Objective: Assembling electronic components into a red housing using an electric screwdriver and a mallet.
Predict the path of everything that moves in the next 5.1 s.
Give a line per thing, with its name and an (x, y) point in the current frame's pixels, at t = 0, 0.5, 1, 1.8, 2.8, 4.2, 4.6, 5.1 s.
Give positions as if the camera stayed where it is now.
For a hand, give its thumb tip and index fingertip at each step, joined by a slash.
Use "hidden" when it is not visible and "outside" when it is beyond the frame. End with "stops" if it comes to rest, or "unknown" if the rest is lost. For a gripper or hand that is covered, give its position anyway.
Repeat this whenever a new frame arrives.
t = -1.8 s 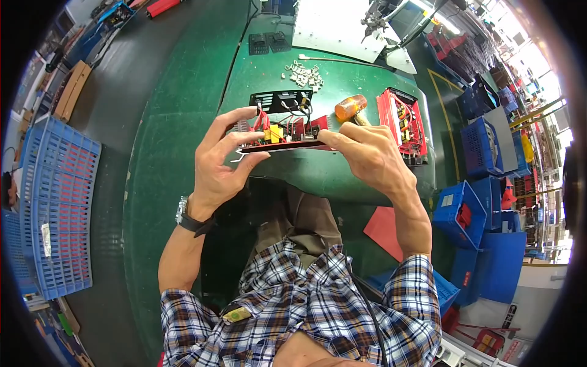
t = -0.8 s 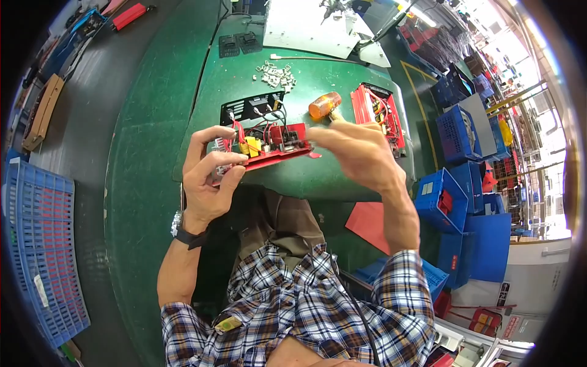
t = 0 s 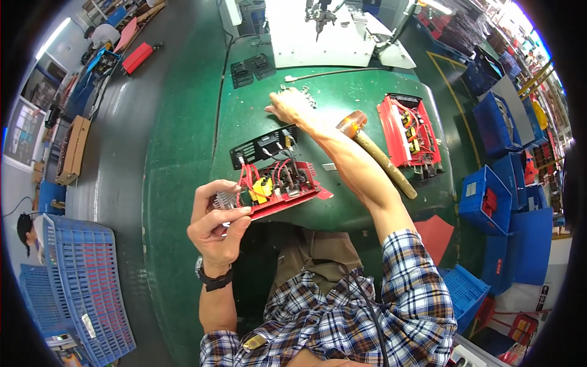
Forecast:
red inverter housing: (273, 188) (273, 192) (271, 196) (288, 208) (297, 212) (266, 205) (260, 213) (254, 222)
black socket panel: (263, 147) (256, 152) (256, 160) (259, 165) (285, 220) (257, 164) (257, 180) (261, 203)
left hand: (254, 218)/(248, 210) (255, 212)/(252, 206) (261, 209)/(258, 206) (265, 230)/(262, 227) (268, 231)/(265, 227) (264, 226)/(215, 186) stops
right hand: (271, 106)/(277, 103) (300, 154)/(293, 155) (311, 189)/(300, 187) (235, 168)/(264, 153) (301, 253)/(286, 200) (271, 192)/(256, 138) (288, 214)/(250, 156) (296, 221)/(247, 177)

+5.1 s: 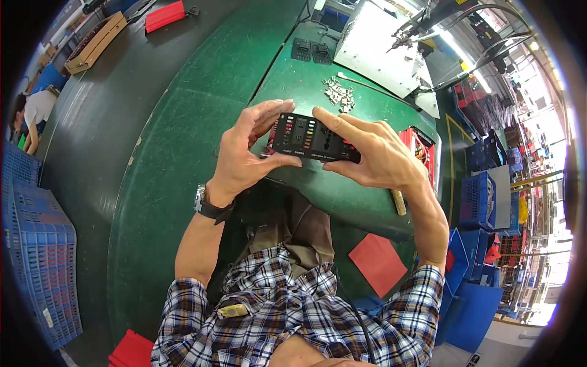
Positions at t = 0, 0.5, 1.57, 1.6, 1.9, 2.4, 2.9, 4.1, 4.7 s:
red inverter housing: (298, 152) (301, 151) (303, 148) (303, 148) (307, 147) (318, 142) (324, 134) (339, 137) (332, 136)
black socket panel: (315, 138) (313, 139) (313, 137) (313, 136) (316, 135) (319, 129) (320, 119) stops
hanging electric screwdriver: (427, 18) (427, 18) (427, 18) (427, 18) (427, 18) (427, 18) (427, 18) (473, 104) (466, 91)
left hand: (300, 163)/(279, 101) (298, 164)/(278, 106) (298, 159)/(293, 118) (298, 160)/(292, 119) (299, 158)/(299, 119) (297, 153)/(305, 115) (309, 140)/(304, 109) (307, 135)/(302, 109) (307, 134)/(302, 111)
right hand: (332, 169)/(317, 109) (332, 170)/(318, 110) (328, 168)/(319, 104) (328, 168)/(318, 105) (328, 168)/(320, 104) (329, 157)/(337, 104) (334, 146)/(332, 96) (510, 113)/(511, 81) (485, 68)/(476, 49)

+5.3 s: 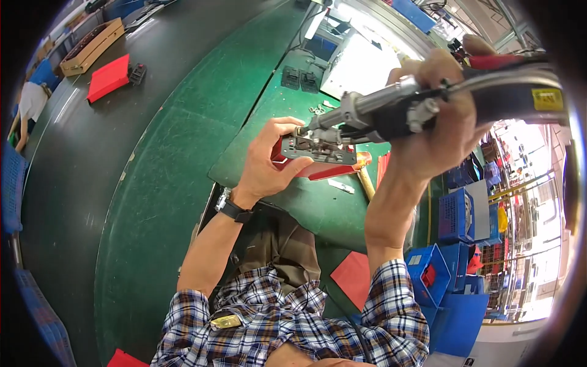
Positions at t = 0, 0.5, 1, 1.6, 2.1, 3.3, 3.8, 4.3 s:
red inverter housing: (319, 167) (322, 167) (319, 164) (329, 168) (294, 154) (70, 315) stops
black socket panel: (318, 150) (321, 151) (321, 141) (335, 155) (297, 120) hidden hidden hidden
red inverter housing: (109, 78) (109, 78) (109, 78) (109, 78) (109, 78) (55, 135) (58, 135) (233, 129)
black socket panel: (138, 73) (138, 73) (138, 73) (138, 73) (138, 73) (81, 132) (76, 148) hidden
hanging electric screwdriver: (422, 106) (403, 99) (451, 90) (414, 96) (465, 135) (415, 63) stops
left hand: (310, 159)/(298, 135) (312, 156)/(294, 136) (312, 158)/(303, 120) (335, 168)/(314, 132) (287, 147)/(261, 121) (73, 133)/(76, 134) (68, 122)/(70, 119) (221, 169)/(218, 162)
right hand: (460, 97)/(448, 66) (402, 73)/(436, 26) (431, 63)/(445, 53) (416, 65)/(416, 66) (481, 104)/(482, 91) (238, 180)/(239, 160) (228, 177)/(234, 158) (224, 134)/(239, 135)

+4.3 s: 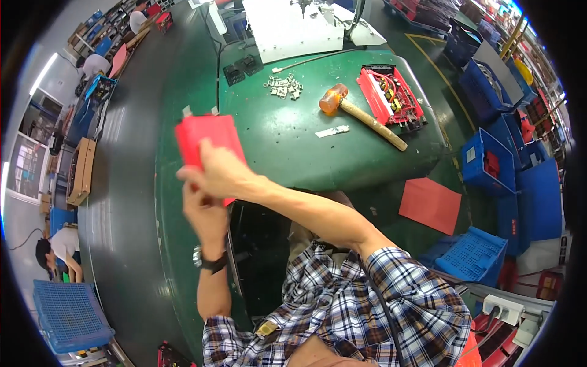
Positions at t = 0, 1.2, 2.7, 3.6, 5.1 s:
red inverter housing: (211, 151) (335, 139) (308, 147) (296, 142) (298, 137)
black socket panel: hidden (354, 186) (327, 185) (331, 194) (338, 195)
hanging electric screwdriver: (305, 5) outside (342, 52) (340, 9) (267, 7)
left hand: (216, 190)/(210, 186) (351, 142)/(333, 112) (333, 155)/(308, 125) (346, 144)/(325, 117) (346, 142)/(339, 104)
right hand: (195, 164)/(211, 155) outside (351, 48)/(361, 24) outside (362, 128)/(360, 91)

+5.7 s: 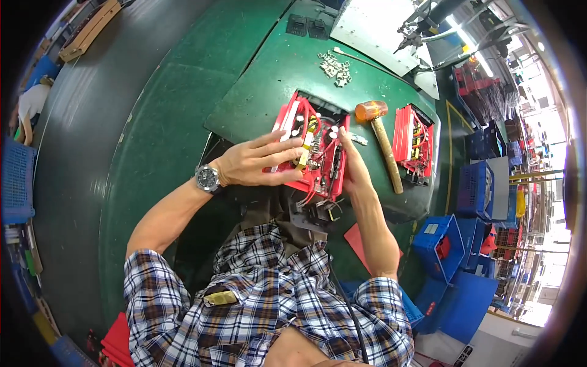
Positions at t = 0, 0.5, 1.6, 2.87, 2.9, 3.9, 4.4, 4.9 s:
red inverter housing: (310, 147) (316, 102) (327, 112) (315, 122) (314, 121) (305, 114) (304, 114) (305, 125)
black socket panel: (312, 217) (377, 57) (380, 81) (375, 101) (374, 102) (364, 94) (369, 89) (369, 104)
small flat metal blade: (359, 139) (346, 132) hidden hidden hidden hidden hidden hidden
left hand: (283, 169)/(299, 166) (306, 84)/(297, 62) (308, 120)/(310, 114) (294, 142)/(297, 121) (292, 142)/(294, 121) (287, 133)/(283, 117) (289, 129)/(288, 111) (287, 144)/(286, 129)
right hand: (344, 128)/(325, 129) (355, 139)/(356, 136) (382, 118)/(376, 102) (371, 142)/(358, 135) (371, 141)/(358, 135) (345, 47)/(343, 52) (335, 134)/(338, 121) (369, 134)/(367, 123)

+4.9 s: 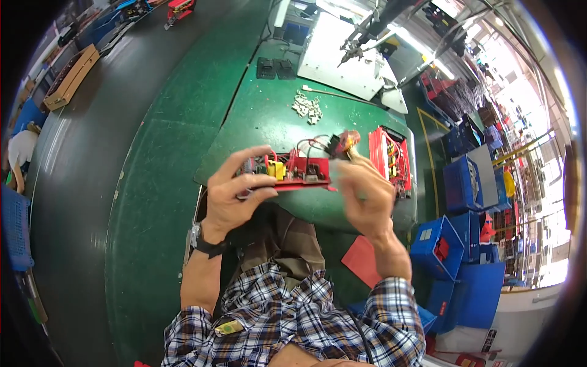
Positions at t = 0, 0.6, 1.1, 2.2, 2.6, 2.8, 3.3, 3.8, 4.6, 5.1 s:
red inverter housing: (289, 172) (297, 196) (286, 173) (272, 172) (271, 172) (272, 173) (278, 166) (286, 161) (288, 154) (292, 151)
black socket panel: (343, 144) (296, 166) (299, 128) (284, 158) (282, 158) (284, 158) (285, 152) (287, 148) (284, 145) (287, 137)
hanging electric screwdriver: (376, 26) (376, 26) (376, 26) (376, 26) (376, 26) (376, 26) (376, 26) (376, 26) (385, 23) (429, 69)
left hand: (276, 192)/(273, 179) (292, 224)/(290, 208) (286, 192)/(260, 151) (279, 188)/(251, 137) (276, 187)/(249, 135) (277, 188)/(251, 137) (273, 183)/(268, 144) (276, 182)/(278, 141) (274, 168)/(272, 149) (274, 159)/(271, 141)
right hand: (347, 172)/(343, 162) (291, 184)/(278, 137) (306, 170)/(298, 105) (306, 182)/(277, 135) (304, 179)/(276, 133) (304, 180)/(278, 133) (304, 180)/(292, 124) (308, 168)/(296, 119) (397, 7)/(393, 6) (444, 46)/(435, 33)

